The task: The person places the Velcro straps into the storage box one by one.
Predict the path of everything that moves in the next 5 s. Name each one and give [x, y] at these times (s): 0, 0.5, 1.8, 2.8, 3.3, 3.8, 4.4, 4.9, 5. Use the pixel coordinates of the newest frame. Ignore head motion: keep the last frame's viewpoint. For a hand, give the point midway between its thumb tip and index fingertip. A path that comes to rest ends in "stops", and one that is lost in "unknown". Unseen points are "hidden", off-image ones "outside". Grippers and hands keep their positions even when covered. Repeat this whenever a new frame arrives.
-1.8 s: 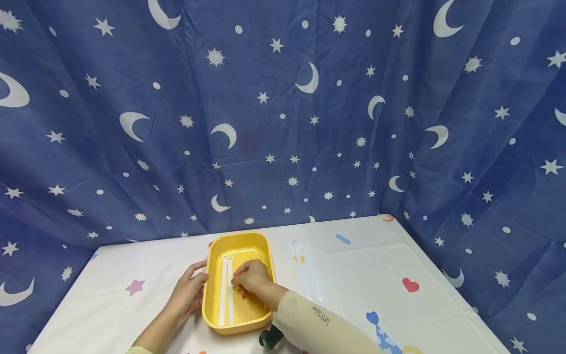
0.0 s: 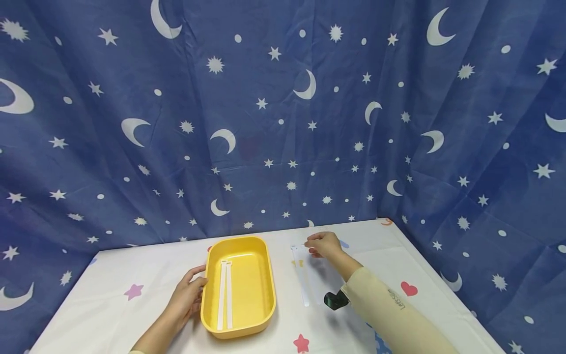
right hand: [306, 242] [309, 255] [308, 265] stops

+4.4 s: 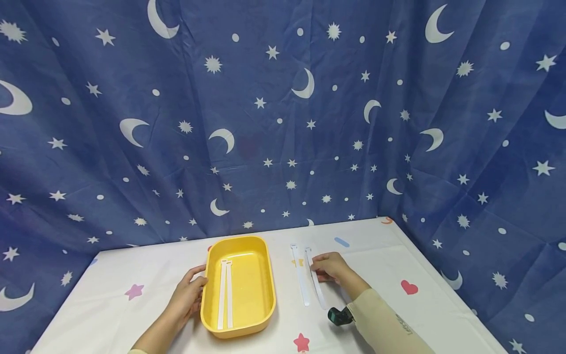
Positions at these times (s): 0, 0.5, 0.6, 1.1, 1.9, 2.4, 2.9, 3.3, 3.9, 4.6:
white Velcro strap: [313, 275] [312, 277] [312, 278] [310, 276] [298, 273] [291, 273] [276, 272] [263, 273] [247, 280] [237, 282]
right hand: [311, 266] [310, 265] [310, 265] [308, 262] [298, 259] [289, 258] [274, 258] [262, 259] [246, 267] [235, 272]

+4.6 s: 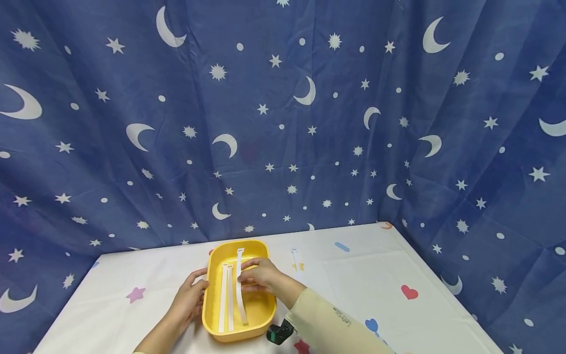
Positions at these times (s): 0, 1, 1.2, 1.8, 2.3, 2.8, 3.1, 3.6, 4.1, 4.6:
right hand: [237, 276] [234, 283] [235, 283] [236, 284] [237, 285] [239, 288] [238, 284] [254, 250] [294, 251] [297, 268]

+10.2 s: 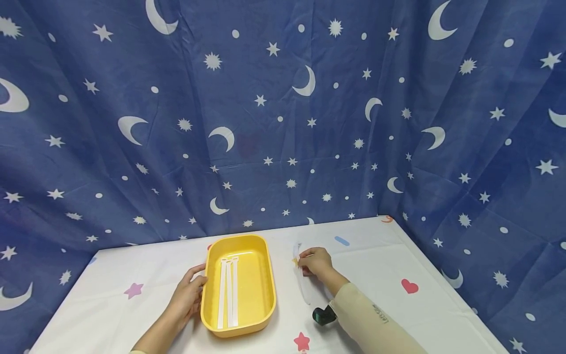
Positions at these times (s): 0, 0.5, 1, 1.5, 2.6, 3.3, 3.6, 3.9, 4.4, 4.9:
white Velcro strap: [298, 273] [296, 275] [295, 275] [294, 276] [276, 271] [267, 272] [264, 271] [257, 274] [248, 279] [242, 281]
right hand: [298, 261] [295, 262] [295, 261] [292, 259] [275, 254] [265, 253] [262, 253] [255, 257] [246, 262] [242, 265]

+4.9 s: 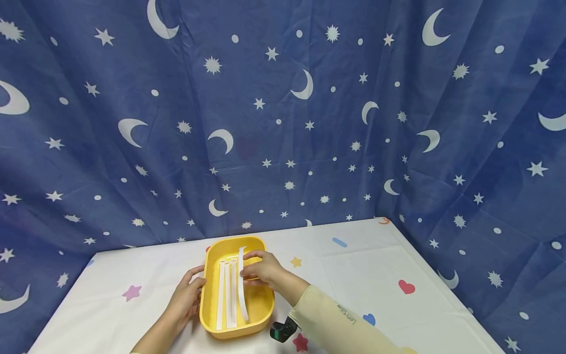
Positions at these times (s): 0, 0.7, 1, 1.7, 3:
right hand: [240, 266] [238, 269] [239, 272] [242, 279] [244, 279]

